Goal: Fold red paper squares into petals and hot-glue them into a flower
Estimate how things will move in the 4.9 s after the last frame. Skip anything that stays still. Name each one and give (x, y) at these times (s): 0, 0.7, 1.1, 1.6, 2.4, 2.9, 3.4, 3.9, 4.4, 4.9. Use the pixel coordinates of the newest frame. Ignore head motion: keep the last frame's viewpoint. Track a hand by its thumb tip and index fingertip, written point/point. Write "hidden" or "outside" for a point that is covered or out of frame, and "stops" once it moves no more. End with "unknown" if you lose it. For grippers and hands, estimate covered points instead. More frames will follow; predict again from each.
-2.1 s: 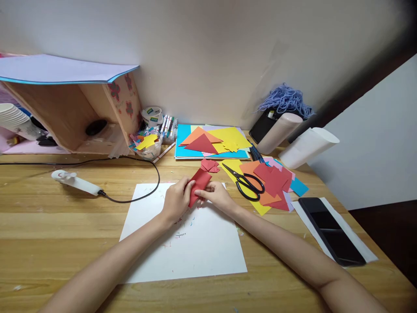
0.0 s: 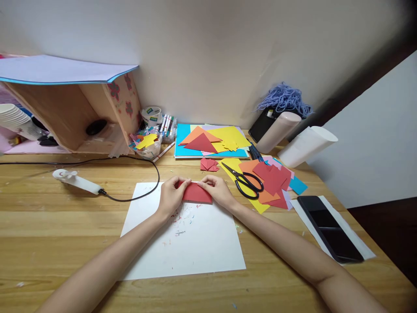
red paper square: (197, 193) (196, 189) (197, 194) (197, 190) (206, 178) (202, 179) (192, 182) stops
left hand: (189, 180)/(190, 185) (191, 182)/(190, 187) (195, 188)/(196, 192) (191, 184)/(192, 188) (181, 181)/(181, 183) (191, 187)/(197, 185) (189, 180)/(185, 188) (180, 174)/(180, 180) (191, 183)/(189, 175) (193, 186)/(192, 188)
right hand: (199, 183)/(199, 187) (209, 172)/(208, 175) (200, 187)/(200, 188) (208, 174)/(206, 173) (215, 170)/(214, 173) (209, 173)/(205, 171) (205, 178)/(204, 175) (209, 184)/(204, 182) (206, 189)/(197, 184) (201, 184)/(200, 185)

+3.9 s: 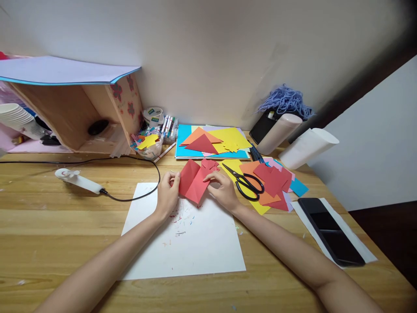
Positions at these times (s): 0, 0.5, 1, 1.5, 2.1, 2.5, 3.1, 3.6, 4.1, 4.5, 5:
red paper square: (194, 183) (191, 182) (192, 183) (194, 182) (194, 184) (194, 185) (194, 188) (194, 193) (194, 185) stops
left hand: (181, 175)/(181, 180) (192, 183)/(190, 176) (194, 187)/(193, 188) (187, 177)/(194, 183) (195, 184)/(193, 184) (194, 182)/(193, 185) (193, 183)/(193, 187) (194, 186)/(193, 194) (192, 180)/(192, 189) stops
right hand: (210, 185)/(205, 182) (207, 190)/(198, 185) (202, 185)/(201, 185) (204, 181)/(205, 184) (202, 183)/(209, 180) (204, 180)/(208, 181) (203, 181)/(206, 182) (201, 185)/(202, 187) (201, 183)/(199, 182) (197, 186)/(196, 189) (199, 183)/(198, 190)

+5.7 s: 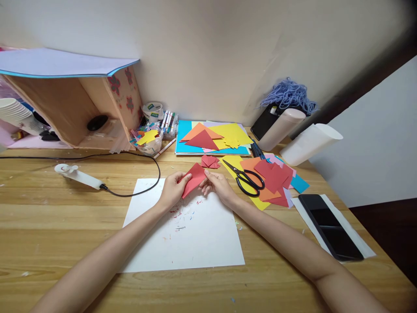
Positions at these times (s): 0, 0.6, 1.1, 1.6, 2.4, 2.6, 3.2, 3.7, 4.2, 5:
red paper square: (194, 179) (194, 182) (195, 193) (197, 190) (195, 187) (194, 186) (198, 191) (194, 186) (198, 189) (204, 181)
left hand: (192, 175)/(193, 181) (193, 177)/(191, 186) (195, 179)/(193, 180) (195, 183)/(196, 187) (191, 181)/(189, 186) (189, 179)/(187, 185) (196, 186)/(196, 189) (189, 181)/(189, 184) (190, 183)/(189, 187) (200, 190)/(202, 184)
right hand: (206, 172)/(201, 185) (199, 179)/(199, 186) (197, 185)/(198, 193) (200, 182)/(200, 184) (206, 173)/(207, 176) (214, 167)/(213, 169) (201, 184)/(201, 185) (211, 171)/(211, 172) (202, 180)/(201, 181) (209, 172)/(207, 170)

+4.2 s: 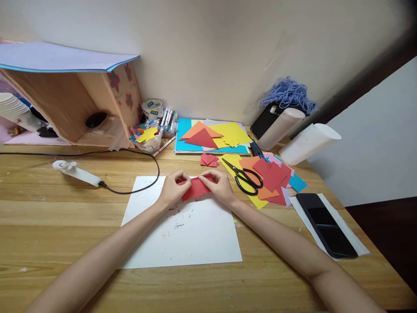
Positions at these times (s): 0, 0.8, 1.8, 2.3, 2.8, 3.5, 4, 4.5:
red paper square: (197, 187) (203, 179) (190, 183) stops
left hand: (189, 181)/(188, 185) (199, 188)/(201, 182) (195, 201)/(191, 189) (183, 195)/(182, 197) (182, 190)/(177, 194) stops
right hand: (201, 178)/(200, 179) (208, 170)/(206, 168) (203, 178)/(197, 179) (199, 192)/(201, 193) (198, 187)/(204, 190) (198, 187)/(204, 190) (197, 198)/(192, 200) (209, 191)/(208, 195)

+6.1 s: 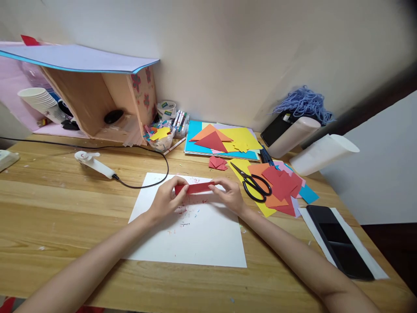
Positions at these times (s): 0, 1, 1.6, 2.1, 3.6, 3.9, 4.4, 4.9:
red paper square: (196, 188) (196, 196) stops
left hand: (185, 186)/(187, 188) (189, 195)/(197, 189) (188, 196)/(196, 189) (187, 197)/(197, 187) (185, 201)/(200, 194) (186, 195)/(195, 187) (187, 189)/(184, 184) (189, 192)/(194, 191)
right hand: (211, 187)/(209, 186) (206, 191)/(196, 185) (204, 194)/(194, 189) (204, 194)/(195, 189) (213, 191)/(211, 194) (207, 195)/(200, 194) stops

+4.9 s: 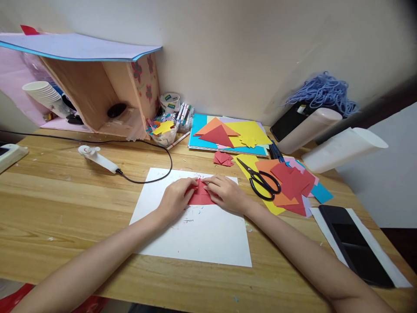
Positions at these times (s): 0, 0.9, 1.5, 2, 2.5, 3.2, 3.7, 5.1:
left hand: (192, 189)/(198, 187) (191, 195)/(201, 189) (190, 195)/(200, 191) (200, 202)/(201, 191) (195, 204)/(200, 195) (192, 204)/(201, 194) (191, 206)/(200, 194) (195, 199)/(199, 195)

